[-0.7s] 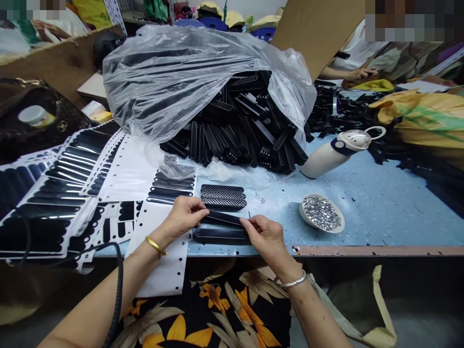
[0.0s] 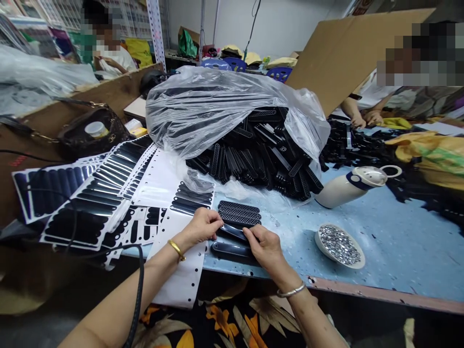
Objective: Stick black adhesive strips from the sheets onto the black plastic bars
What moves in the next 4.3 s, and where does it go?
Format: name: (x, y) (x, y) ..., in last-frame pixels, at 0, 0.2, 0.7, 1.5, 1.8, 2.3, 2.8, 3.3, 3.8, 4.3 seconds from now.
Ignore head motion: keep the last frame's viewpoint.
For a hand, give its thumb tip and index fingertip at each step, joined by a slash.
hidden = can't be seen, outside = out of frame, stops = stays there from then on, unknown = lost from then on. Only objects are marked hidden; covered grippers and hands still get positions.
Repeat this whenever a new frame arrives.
black plastic bar: (233, 232) (227, 232) (237, 238) (240, 246) stops
white backing sheet with black strips: (179, 237) (179, 237) (179, 237) (179, 237) (179, 237) (173, 259) (181, 263) (183, 263) (164, 261) (164, 261)
black adhesive strip: hidden hidden hidden hidden hidden hidden (173, 253) (203, 243) (236, 226) (244, 215)
left hand: (222, 223)/(222, 228) (220, 223)/(221, 229) (230, 223)/(220, 233) (213, 217)/(214, 221) (188, 245)/(190, 216) (140, 260)/(141, 255) (159, 257)/(158, 261) (152, 254)/(151, 264) (219, 223)/(217, 223) (239, 208)/(231, 217)
right hand: (243, 226)/(246, 241) (233, 226)/(239, 238) (245, 228)/(244, 237) (284, 228)/(278, 230) (277, 242)/(275, 241) (174, 257)/(167, 252) (173, 267)/(175, 258) (212, 225)/(216, 232) (267, 240)/(261, 235) (259, 221)/(252, 217)

